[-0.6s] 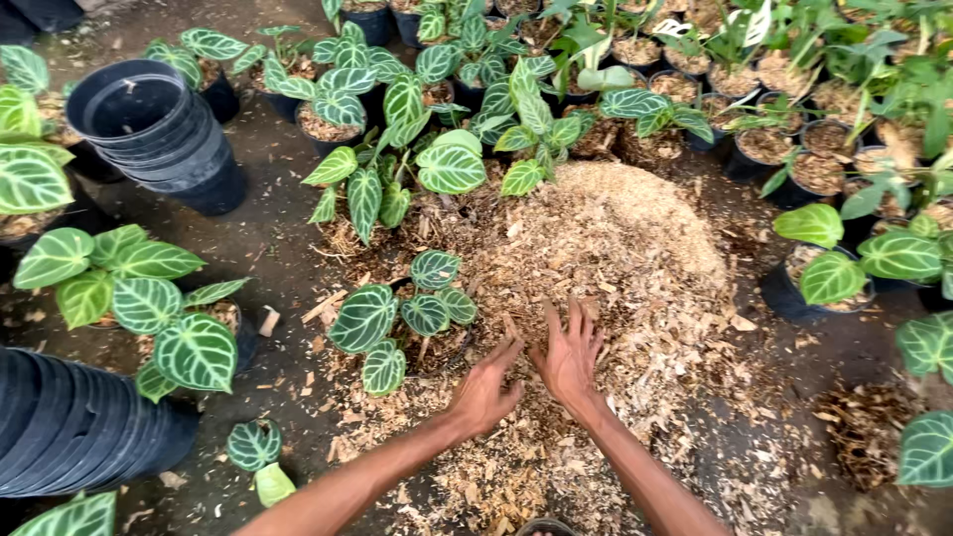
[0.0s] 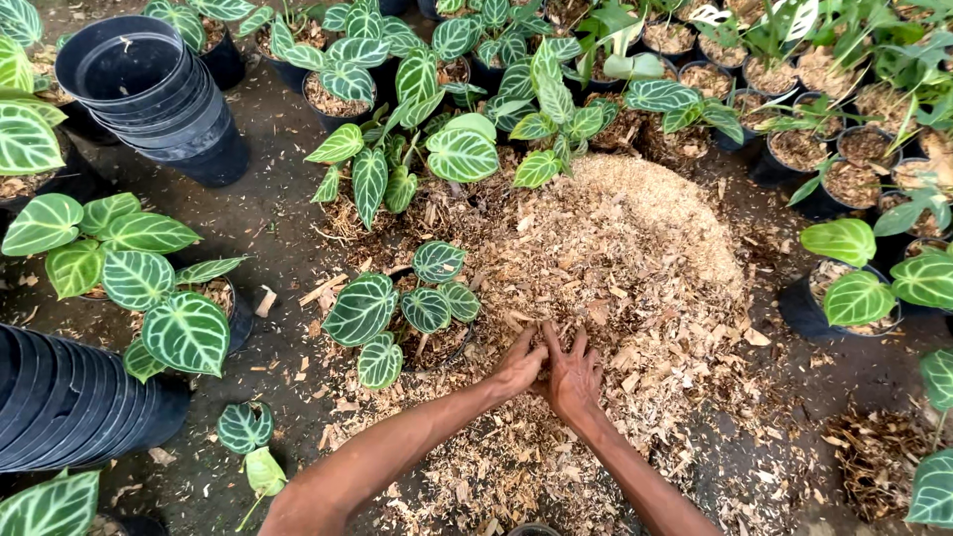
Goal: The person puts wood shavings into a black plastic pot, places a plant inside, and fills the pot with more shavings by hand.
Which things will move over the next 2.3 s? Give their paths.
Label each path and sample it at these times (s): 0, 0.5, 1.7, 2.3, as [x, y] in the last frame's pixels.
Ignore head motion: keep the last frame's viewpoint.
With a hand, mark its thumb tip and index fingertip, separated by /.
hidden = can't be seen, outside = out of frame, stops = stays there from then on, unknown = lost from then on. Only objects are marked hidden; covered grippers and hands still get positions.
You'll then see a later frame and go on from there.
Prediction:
handful of wood shavings: [542, 362] [489, 302] hidden hidden
left hand: [543, 351]/[532, 326] [482, 294]/[501, 269] [424, 291]/[430, 283] [420, 271]/[407, 289]
right hand: [533, 386]/[543, 318] [541, 340]/[545, 304] [425, 271]/[432, 235] [437, 233]/[437, 262]

